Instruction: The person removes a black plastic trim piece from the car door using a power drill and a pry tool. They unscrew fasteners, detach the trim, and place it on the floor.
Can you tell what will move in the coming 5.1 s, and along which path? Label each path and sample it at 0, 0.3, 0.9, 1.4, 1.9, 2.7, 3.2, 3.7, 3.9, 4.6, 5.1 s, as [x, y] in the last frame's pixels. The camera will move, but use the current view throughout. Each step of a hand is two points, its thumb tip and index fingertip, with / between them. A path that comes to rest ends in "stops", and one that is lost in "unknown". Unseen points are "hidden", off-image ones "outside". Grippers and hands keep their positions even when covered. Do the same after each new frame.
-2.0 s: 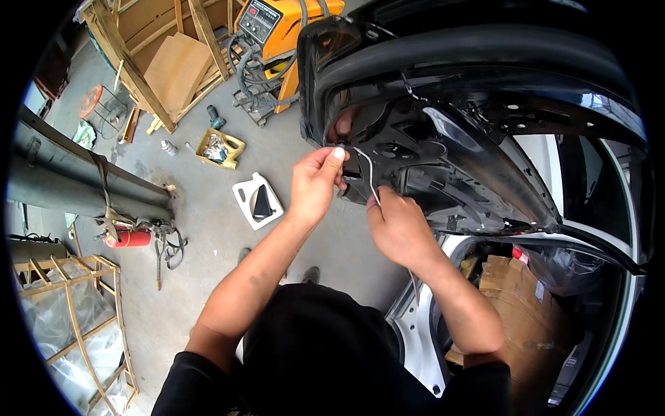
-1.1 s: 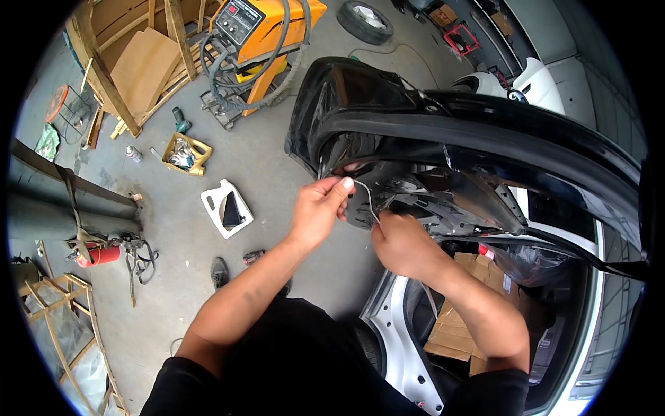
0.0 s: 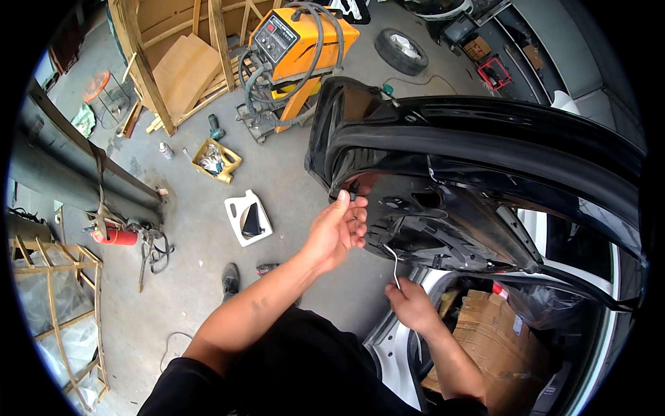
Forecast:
metal pry tool: [398, 285] [387, 300] [370, 300] [316, 280] [271, 282] [151, 338] [166, 377] [183, 386] [174, 372] [165, 313] [176, 266]
small black rubber bumper: [351, 196] [353, 199] [353, 258] hidden hidden hidden hidden hidden hidden hidden hidden
left hand: [342, 189]/[359, 207] [346, 194]/[361, 206] [353, 270]/[352, 256] [305, 273]/[302, 285] [268, 268]/[278, 262] [147, 326]/[151, 335] [162, 367]/[168, 377] [179, 378]/[185, 386] [169, 363]/[174, 371] [170, 312]/[167, 318] [192, 264]/[187, 260]
right hand: [388, 288]/[391, 294] [379, 302]/[379, 308] [361, 303]/[358, 304] [305, 281]/[309, 270] [263, 284]/[265, 278] [260, 271]/[260, 273] [251, 254]/[250, 256] [256, 247]/[263, 245] [258, 275]/[259, 280] [263, 273]/[264, 276] [226, 248]/[230, 243]

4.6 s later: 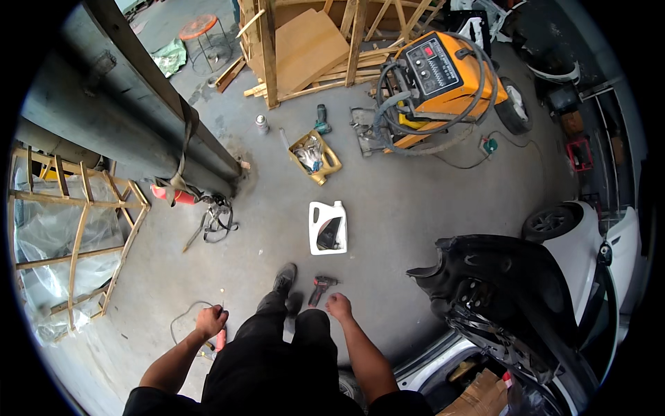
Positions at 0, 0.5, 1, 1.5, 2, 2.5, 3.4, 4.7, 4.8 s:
metal pry tool: [220, 312] [242, 259] [258, 253] [266, 234] hidden hidden hidden [271, 228] [268, 227]
left hand: [227, 314]/[220, 316] [260, 261]/[256, 256] [266, 251]/[263, 251] [267, 234]/[264, 232] [280, 224]/[274, 222] [285, 224]/[280, 222] [290, 223]/[287, 222] [274, 228]/[270, 225] [271, 227]/[267, 225]
right hand: [330, 296]/[329, 298] [294, 248]/[299, 244] [312, 213]/[314, 211] [337, 231]/[341, 231] [330, 239]/[331, 238] [360, 248]/[364, 245] [524, 253]/[526, 260] [342, 235]/[344, 234] [342, 232]/[344, 230]

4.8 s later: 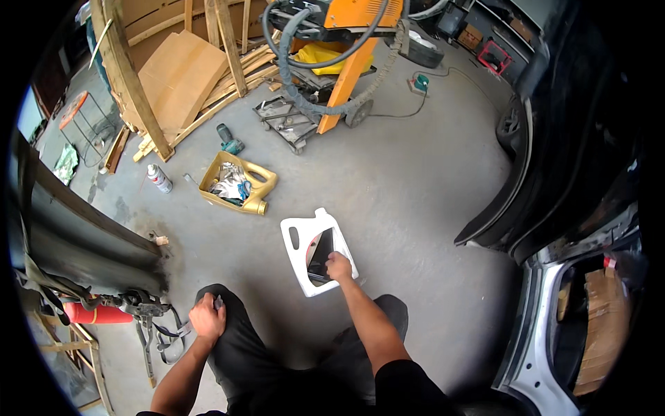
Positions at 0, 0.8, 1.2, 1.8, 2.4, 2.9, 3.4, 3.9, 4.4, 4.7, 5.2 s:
metal pry tool: [216, 305] hidden hidden hidden hidden [356, 259] [478, 240] [501, 224] [527, 147] [536, 173] [519, 185]
black car door: [572, 172] [572, 172] [572, 172] [572, 172] [572, 172] [572, 172] [572, 172] [601, 130] [598, 137] [600, 138] [596, 181]
left hand: [221, 304]/[213, 302] [234, 280]/[224, 280] [236, 277]/[224, 279] [241, 278]/[228, 279] [239, 281]/[232, 278] [372, 246]/[368, 260] [501, 86]/[476, 59] [524, 65]/[505, 53] [520, 59]/[514, 57] [514, 86]/[511, 82] [493, 110]/[486, 106]
right hand: [330, 260]/[330, 256] [371, 260]/[367, 256] [388, 273]/[391, 272] [375, 284]/[378, 283] [381, 284]/[383, 285] [343, 284]/[347, 271] [472, 251]/[465, 246] [496, 229]/[488, 226] [526, 165]/[521, 177] [540, 189]/[543, 196] [518, 206]/[521, 207]

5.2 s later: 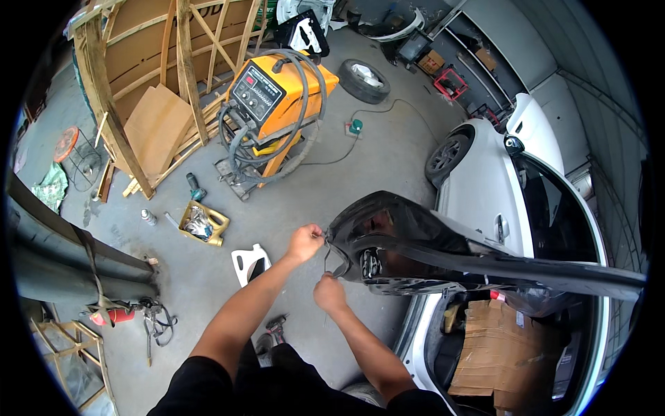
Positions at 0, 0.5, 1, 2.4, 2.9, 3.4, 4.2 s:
metal pry tool: [326, 272] [312, 281] [316, 287] [319, 359] [405, 336] [390, 324] [374, 333]
black car door: [436, 255] [461, 298] [463, 299] [488, 296] [489, 292] [491, 286] [482, 284]
left hand: [321, 238]/[320, 234] [321, 249]/[318, 246] [327, 259]/[321, 254] [450, 253]/[453, 246] [445, 249]/[442, 244] [430, 248]/[426, 243] [424, 249]/[420, 244]
right hand: [320, 283]/[326, 282] [306, 290]/[312, 289] [307, 294]/[313, 293] [318, 366]/[319, 366] [399, 350]/[398, 351] [392, 320]/[379, 328] [400, 298]/[378, 310]

